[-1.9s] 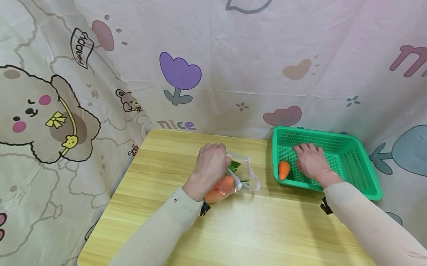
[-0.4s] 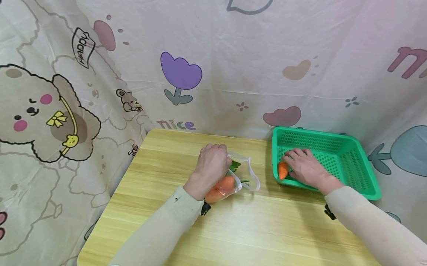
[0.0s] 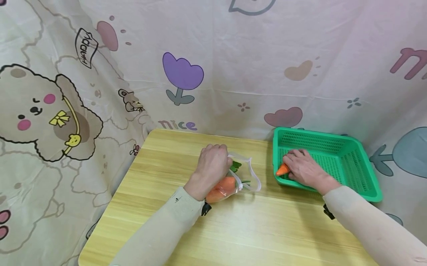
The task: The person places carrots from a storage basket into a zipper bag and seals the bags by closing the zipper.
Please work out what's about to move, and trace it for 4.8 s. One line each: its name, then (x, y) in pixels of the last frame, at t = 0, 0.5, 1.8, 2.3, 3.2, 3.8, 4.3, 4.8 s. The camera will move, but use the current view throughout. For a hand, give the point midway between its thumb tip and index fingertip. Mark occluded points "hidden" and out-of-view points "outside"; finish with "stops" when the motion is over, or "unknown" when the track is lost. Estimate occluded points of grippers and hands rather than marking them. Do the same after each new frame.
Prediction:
orange carrot: (285, 169) (301, 165) (307, 162) (309, 159) (267, 166) (230, 174) hidden hidden
right hand: (285, 171) (305, 169) (316, 172) (318, 168) (280, 170) (231, 177) (255, 176) (254, 184)

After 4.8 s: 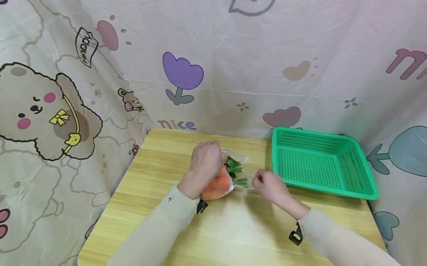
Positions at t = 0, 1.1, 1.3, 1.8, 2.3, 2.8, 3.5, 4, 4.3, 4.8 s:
clear zipper bag of carrots: (223, 181) (241, 181) (242, 181) (237, 182) (233, 184) (235, 183) stops
left hand: (215, 157) (219, 142) (226, 146) (216, 146) (191, 167) (199, 169) (195, 167) (197, 165) stops
right hand: (253, 182) (253, 151) (254, 156) (270, 183) (266, 173) (267, 174) (268, 169) stops

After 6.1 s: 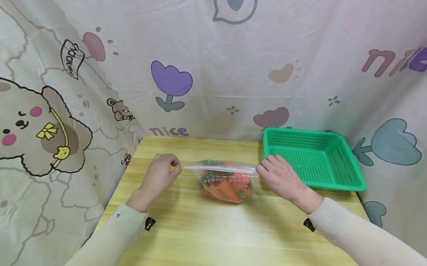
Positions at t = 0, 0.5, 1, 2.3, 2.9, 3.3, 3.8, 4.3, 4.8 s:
left hand: (174, 166) (186, 171) (186, 173) (182, 173) (181, 173) (179, 172) (178, 171) (214, 186) (258, 185)
right hand: (259, 171) (258, 177) (262, 179) (261, 180) (260, 180) (257, 180) (257, 181) (259, 185) (260, 187)

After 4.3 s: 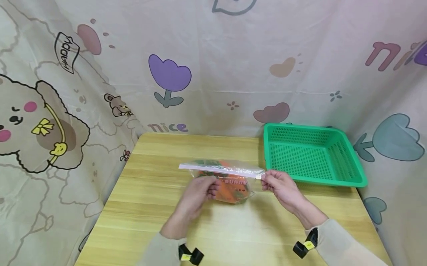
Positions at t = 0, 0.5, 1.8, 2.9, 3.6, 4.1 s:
left hand: (214, 183) (257, 182) (254, 180) (247, 178) (233, 173) (224, 171)

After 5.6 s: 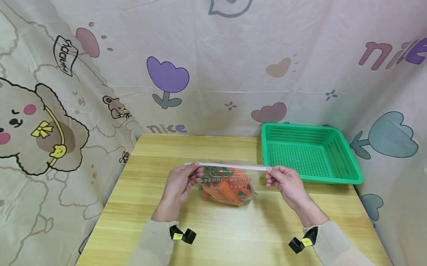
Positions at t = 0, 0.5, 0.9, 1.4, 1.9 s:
clear zipper bag of carrots: (227, 184) (228, 184) (226, 186) (224, 179) (224, 165)
left hand: (195, 166) (187, 166) (183, 168) (184, 154) (197, 154)
right hand: (264, 173) (265, 172) (264, 173) (256, 150) (246, 150)

